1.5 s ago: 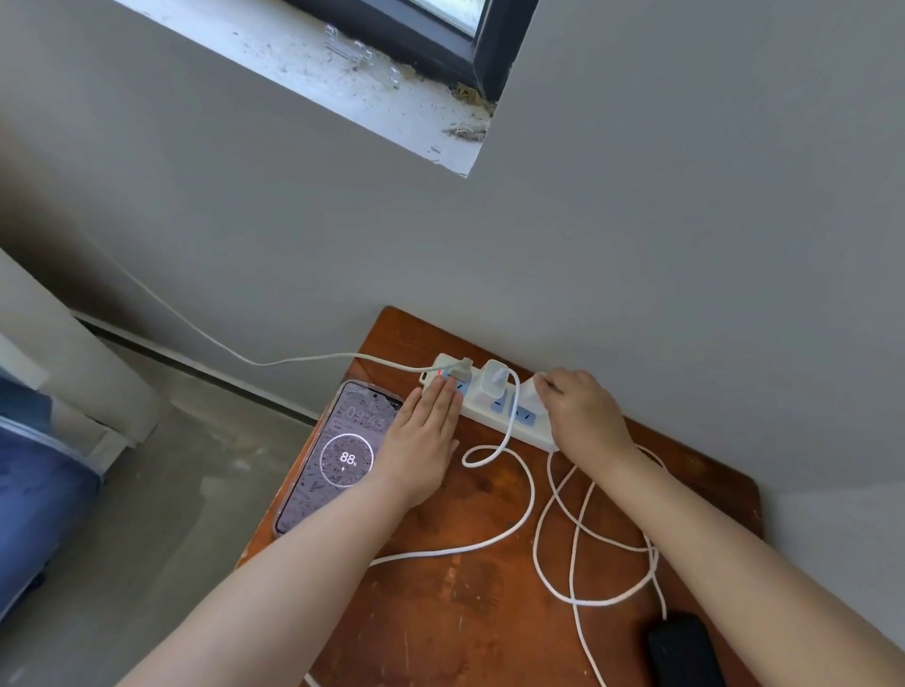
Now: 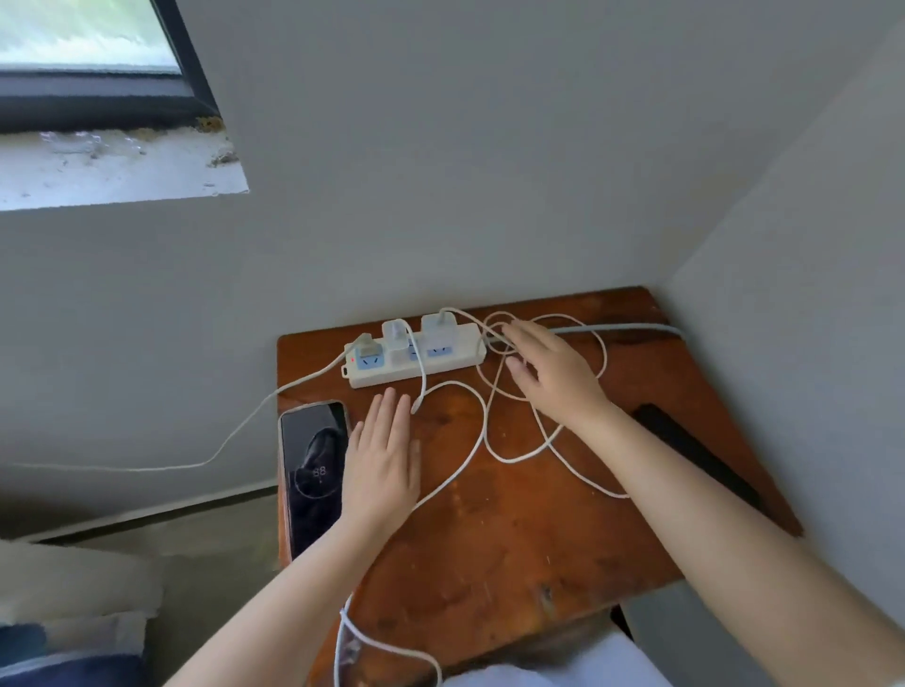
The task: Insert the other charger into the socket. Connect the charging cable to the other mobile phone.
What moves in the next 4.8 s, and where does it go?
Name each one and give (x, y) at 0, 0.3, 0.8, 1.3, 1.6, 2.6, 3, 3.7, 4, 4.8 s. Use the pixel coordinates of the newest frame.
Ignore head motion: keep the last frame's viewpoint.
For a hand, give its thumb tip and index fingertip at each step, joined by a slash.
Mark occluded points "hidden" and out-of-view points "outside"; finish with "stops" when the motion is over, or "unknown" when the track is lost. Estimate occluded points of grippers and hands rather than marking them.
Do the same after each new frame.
black-cased smartphone: (693, 450) (662, 446) (635, 461) (527, 510) (555, 511) (529, 522) (529, 518) (530, 525) (522, 525) (515, 531)
white charging cable: (540, 418) (540, 418) (540, 418) (540, 418) (540, 418) (668, 571) (679, 567) (727, 585) (719, 599) (708, 538)
left hand: (416, 434)/(405, 390) (486, 506)/(480, 457) (523, 526)/(482, 467) (472, 549)/(437, 503) (522, 547)/(496, 477) (528, 605)/(500, 510) (558, 539)/(489, 496) (558, 540)/(502, 492) (529, 589)/(503, 499) (516, 613)/(486, 518)
right hand: (509, 358)/(503, 326) (646, 477)/(667, 428) (651, 518)/(658, 449) (539, 520)/(529, 471) (596, 398)/(600, 381) (627, 496)/(612, 491) (624, 494)/(609, 498) (599, 491)/(641, 525) (605, 501)/(604, 521) (623, 525)/(633, 536)

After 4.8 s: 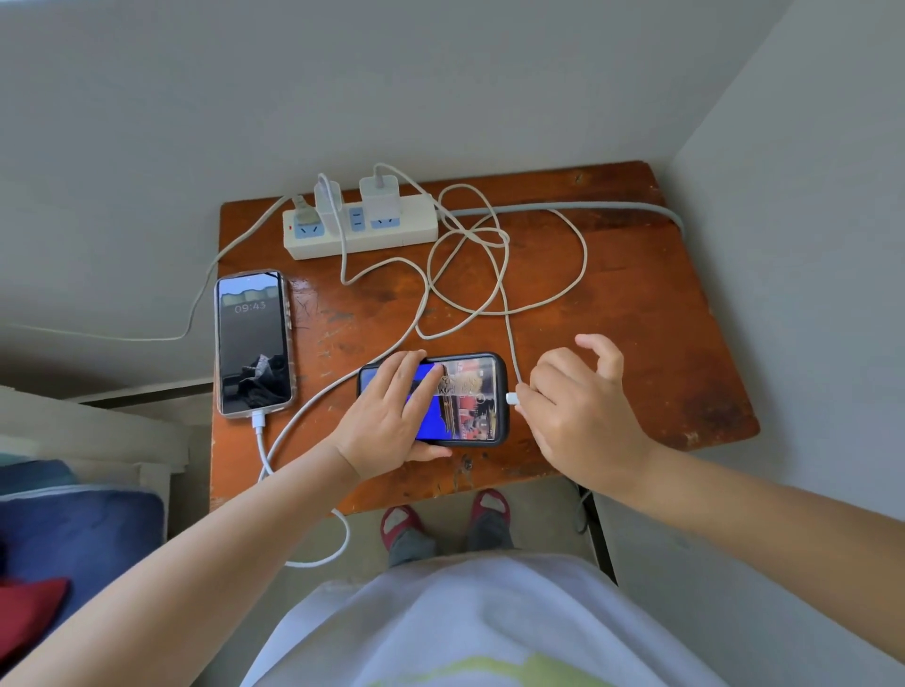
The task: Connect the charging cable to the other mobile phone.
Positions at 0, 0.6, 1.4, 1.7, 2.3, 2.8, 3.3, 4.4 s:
black-cased smartphone: (437, 401) (434, 410) (440, 415) (431, 413) (474, 368) (471, 351) (470, 355) (378, 327)
white charging cable: (515, 361) (506, 372) (477, 340) stops
left hand: (429, 473)/(412, 389) (418, 479)/(414, 399) (351, 441)/(315, 415) (351, 441)/(312, 403) (365, 436)/(327, 399) (369, 433)/(330, 396) (368, 429)/(329, 389) (310, 424)/(286, 380)
right hand: (532, 395)/(538, 404) (530, 423)/(532, 420) (472, 469)/(480, 391) (461, 474)/(462, 386) (456, 418)/(518, 362) (442, 395)/(511, 353) (444, 405)/(516, 346) (372, 351)/(420, 314)

